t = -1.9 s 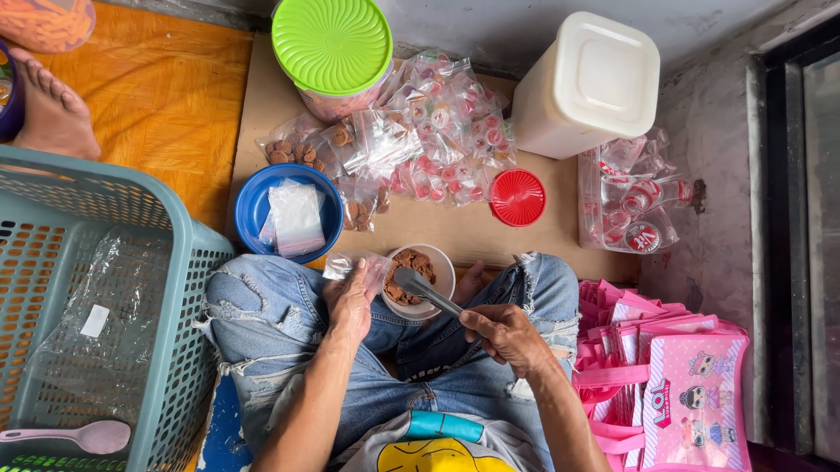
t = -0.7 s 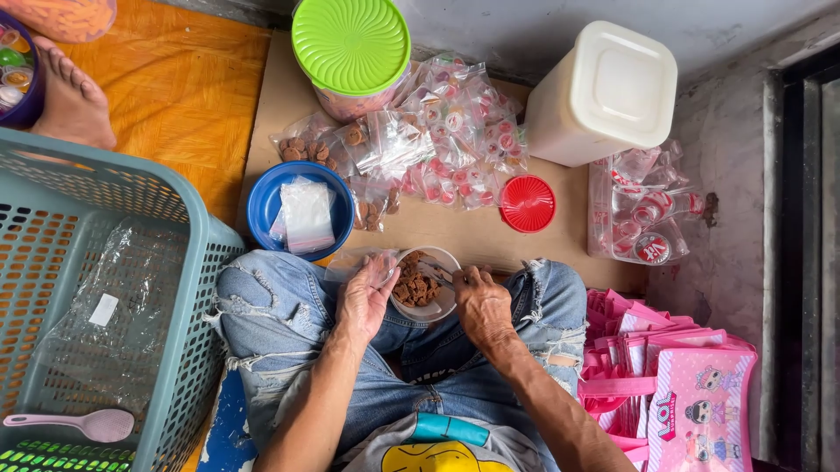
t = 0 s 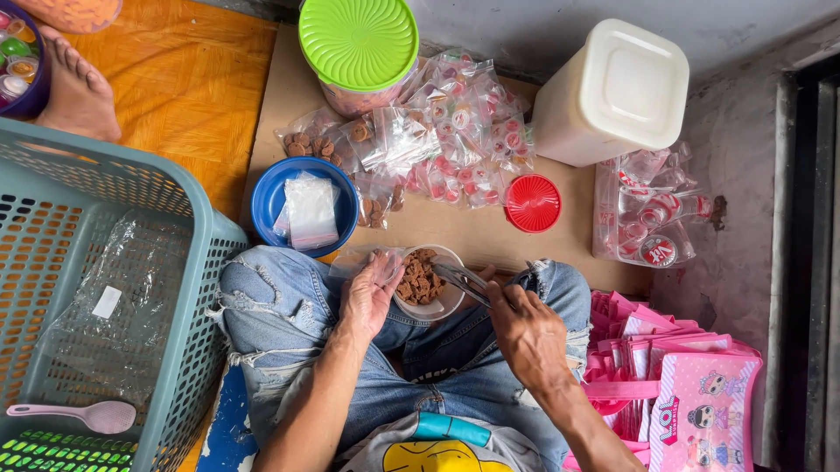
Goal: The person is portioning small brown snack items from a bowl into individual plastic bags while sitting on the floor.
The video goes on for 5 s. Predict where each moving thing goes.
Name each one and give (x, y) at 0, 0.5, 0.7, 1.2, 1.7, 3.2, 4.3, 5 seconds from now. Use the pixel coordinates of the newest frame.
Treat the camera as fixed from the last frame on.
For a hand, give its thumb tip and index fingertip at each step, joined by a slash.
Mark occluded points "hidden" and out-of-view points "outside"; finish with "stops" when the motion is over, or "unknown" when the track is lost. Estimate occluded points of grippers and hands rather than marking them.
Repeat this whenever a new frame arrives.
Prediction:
metal tongs: (467, 282) (434, 292) (439, 286) (449, 286) (446, 291) (465, 288) (458, 285) (450, 272)
left hand: (373, 257)/(381, 254) (396, 259)/(400, 249) (380, 257)/(388, 250) (381, 258)/(382, 248) (383, 257)/(384, 247) (382, 253)/(392, 250) (369, 249)/(377, 247) (370, 249)/(377, 248)
right hand: (494, 300)/(491, 286) (475, 309)/(462, 290) (476, 296)/(478, 274) (460, 304)/(474, 297) (457, 303)/(473, 294) (496, 306)/(493, 296) (479, 311)/(485, 290) (471, 283)/(470, 273)

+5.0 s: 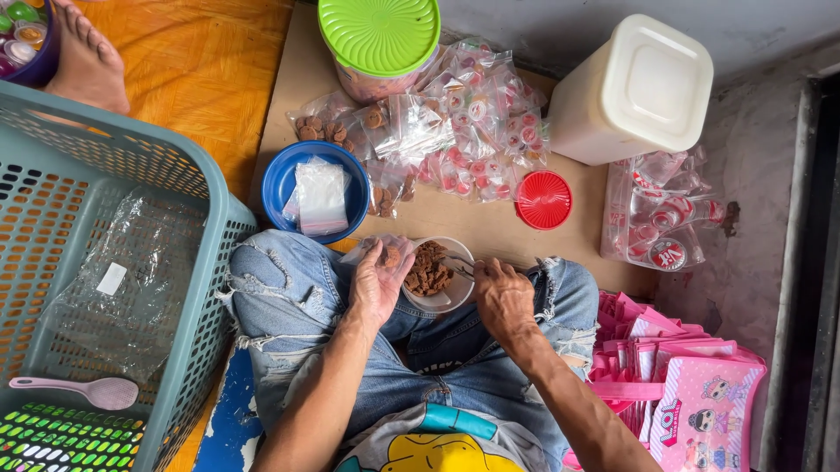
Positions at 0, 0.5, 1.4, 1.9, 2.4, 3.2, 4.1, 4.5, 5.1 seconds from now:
metal tongs: (461, 266) (454, 280) (455, 272) (447, 294) hidden hidden (458, 316) stops
small clear zip bag: (382, 256) (386, 255) (383, 251) (397, 261) (444, 275) (463, 291) (477, 308) stops
left hand: (381, 239)/(387, 239) (384, 245)/(402, 242) (375, 238)/(385, 233) (395, 250)/(397, 241) (415, 268)/(433, 256) (463, 291)/(465, 284) (487, 313)/(477, 282) (487, 316)/(474, 283) (477, 312)/(465, 281)
right hand: (481, 278)/(481, 268) (502, 301)/(483, 279) (463, 309)/(483, 285) (435, 324)/(473, 279) (471, 295)/(468, 291) (496, 293)/(507, 280) (505, 310)/(519, 307) stops

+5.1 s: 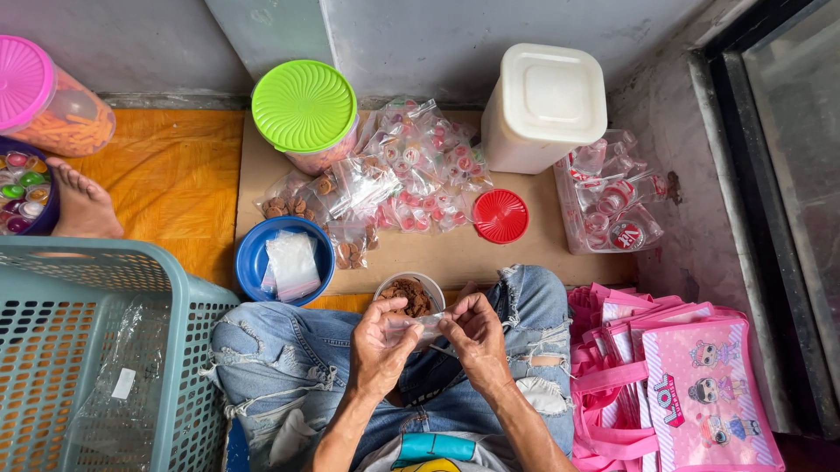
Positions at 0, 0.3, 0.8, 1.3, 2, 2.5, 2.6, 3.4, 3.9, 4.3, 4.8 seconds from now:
small clear zip bag: (423, 328) (422, 329) (419, 329) (419, 332) (414, 340) (413, 331) (415, 330) (380, 232) stops
small clear zip bag: hidden hidden hidden hidden hidden hidden hidden hidden hidden (290, 253) (355, 301)
left hand: (420, 328)/(407, 303) (421, 328)/(411, 309) (420, 329)/(406, 311) (408, 327)/(395, 302) (409, 338)/(400, 324) (393, 328)/(382, 325) (395, 327)/(384, 320) (361, 236)/(366, 226) (316, 287)/(319, 281) (308, 285)/(309, 276) (347, 282)/(338, 275)
right hand: (442, 320)/(457, 317) (429, 326)/(445, 322) (432, 324)/(444, 324) (437, 321)/(455, 319) (423, 337)/(434, 327) (435, 323)/(451, 321) (437, 321)/(455, 321) (473, 311)/(480, 314) (456, 319)/(469, 317) (455, 319)/(468, 319) (422, 315)/(424, 320)

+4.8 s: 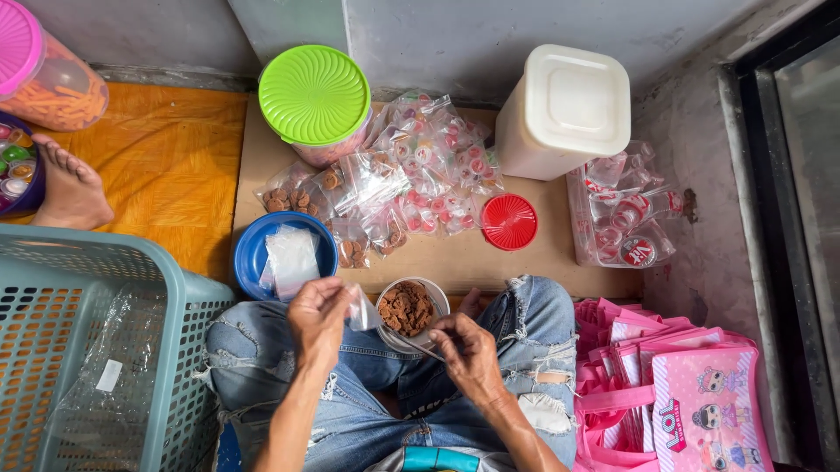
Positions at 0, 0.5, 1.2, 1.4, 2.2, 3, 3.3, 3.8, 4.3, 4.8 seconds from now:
metal tongs: (420, 345) hidden hidden hidden (422, 344) (420, 302) (431, 315) (427, 306) (422, 301) (420, 299)
small clear zip bag: (361, 309) (397, 335) (402, 359) (386, 332) (323, 313) (339, 315) stops
left hand: (353, 289)/(344, 281) (404, 333)/(395, 322) (397, 345)/(388, 328) (418, 359)/(423, 344) (329, 301)/(343, 298) (342, 300)/(350, 300) stops
right hand: (432, 331)/(434, 335) (405, 347)/(411, 340) (417, 348)/(419, 351) (423, 347)/(416, 331) (425, 371)/(441, 332) (439, 313)/(438, 305) (452, 322)/(455, 316) (447, 318)/(448, 309) (443, 310)/(445, 305) (436, 302)/(443, 297)

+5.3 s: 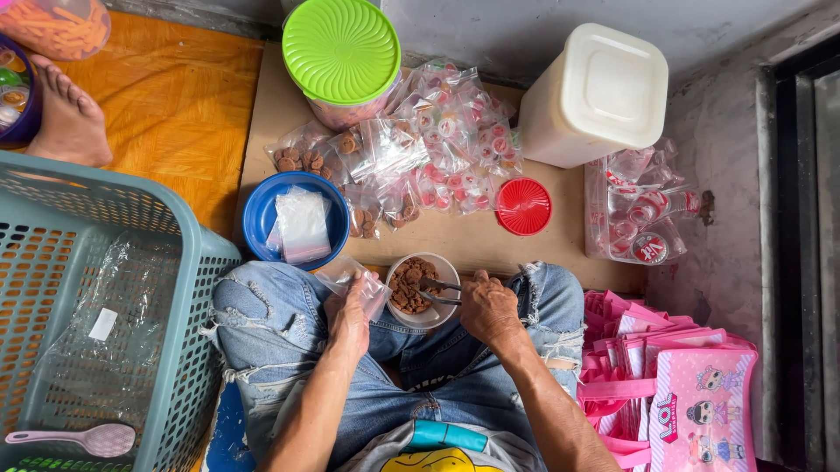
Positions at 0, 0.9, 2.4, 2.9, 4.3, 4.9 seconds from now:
metal tongs: (442, 291) (438, 289) (452, 286) (438, 283) (451, 294) (437, 341)
right hand: (461, 311)/(471, 299) (467, 304)/(466, 298) (477, 309)/(473, 291) (456, 308)/(459, 297) (464, 323)/(472, 301) (468, 370)/(455, 357)

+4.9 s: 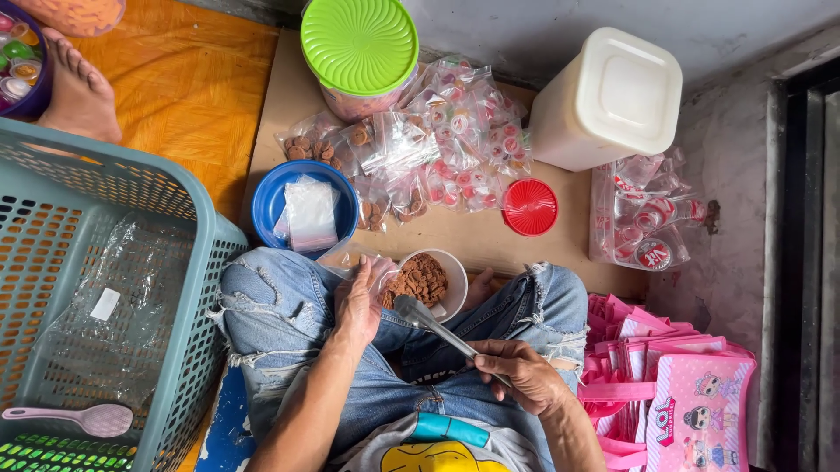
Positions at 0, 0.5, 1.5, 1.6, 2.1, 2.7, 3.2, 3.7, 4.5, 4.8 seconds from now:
metal tongs: (444, 333) (440, 316) (443, 313) (440, 311) (467, 317) (442, 306) (460, 311) (449, 294) (463, 344) hidden
small clear zip bag: (358, 267) (380, 270) (367, 261) (367, 261) (371, 262) (380, 265) (377, 264) (378, 266) (440, 306) (451, 331)
left hand: (364, 258)/(375, 257) (396, 266)/(407, 270) (379, 258)/(377, 255) (380, 258)/(379, 256) (376, 261)/(384, 256) (388, 262)/(398, 255) (379, 262)/(385, 267) (384, 266)/(394, 260) (393, 292)/(424, 276) (442, 331)/(447, 319)
right hand: (474, 363)/(460, 350) (467, 348)/(457, 336) (458, 334)/(461, 318) (455, 333)/(459, 317) (494, 345)/(486, 326) (471, 335)/(463, 321) (483, 342)/(476, 321) (461, 320)/(486, 272) (480, 312)/(473, 311) (472, 332)/(467, 334)

